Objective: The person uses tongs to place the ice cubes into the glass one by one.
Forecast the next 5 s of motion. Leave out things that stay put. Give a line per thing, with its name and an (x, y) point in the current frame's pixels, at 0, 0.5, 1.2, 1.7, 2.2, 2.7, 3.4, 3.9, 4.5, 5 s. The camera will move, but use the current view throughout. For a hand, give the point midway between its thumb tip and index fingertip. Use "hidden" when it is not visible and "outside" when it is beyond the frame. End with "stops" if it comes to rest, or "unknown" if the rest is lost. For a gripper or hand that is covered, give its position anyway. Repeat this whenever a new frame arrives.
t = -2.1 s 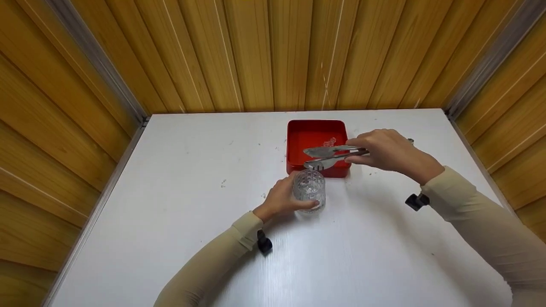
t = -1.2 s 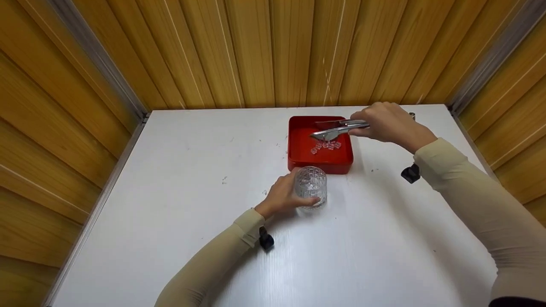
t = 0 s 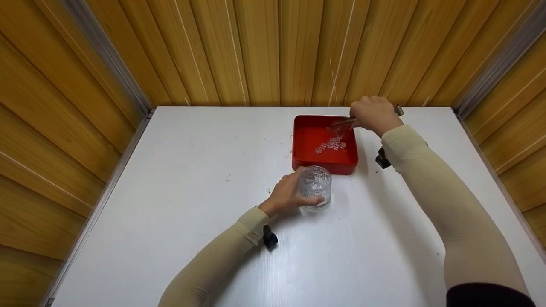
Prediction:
metal tongs: (349, 123) (349, 126) (349, 129) (349, 129) (347, 129) (348, 129) (350, 129) (352, 128) (359, 126) (361, 132)
right hand: (358, 127) (358, 128) (358, 129) (357, 126) (356, 126) (356, 128) (357, 130) (359, 134) (365, 136) (369, 141)

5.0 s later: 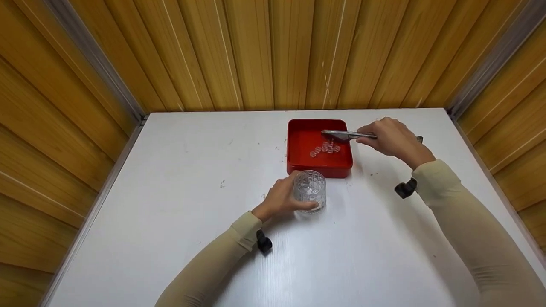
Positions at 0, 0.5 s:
metal tongs: (354, 135) (348, 144)
small clear ice cube: (330, 140) (325, 152)

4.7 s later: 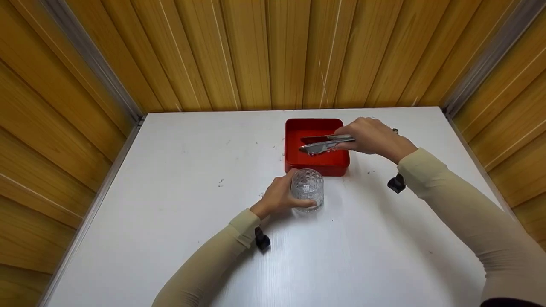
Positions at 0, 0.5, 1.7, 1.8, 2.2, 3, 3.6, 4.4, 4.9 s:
right hand: (340, 149) (338, 145) (339, 144) (340, 143) (340, 142) (336, 139) stops

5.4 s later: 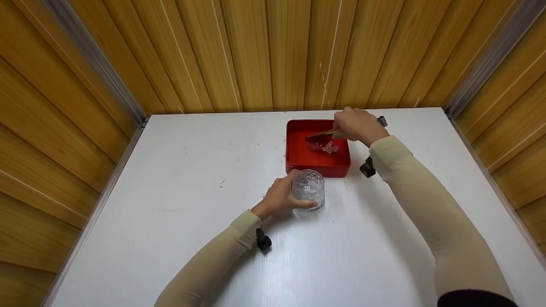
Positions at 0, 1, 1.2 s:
metal tongs: (329, 134) (341, 129) (342, 131)
right hand: (340, 140) (351, 139) (351, 141)

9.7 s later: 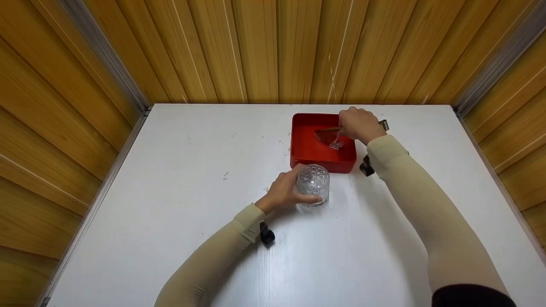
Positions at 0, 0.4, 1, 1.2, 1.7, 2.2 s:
metal tongs: (335, 131) (336, 131) (336, 127) (338, 125) (346, 122) (347, 124)

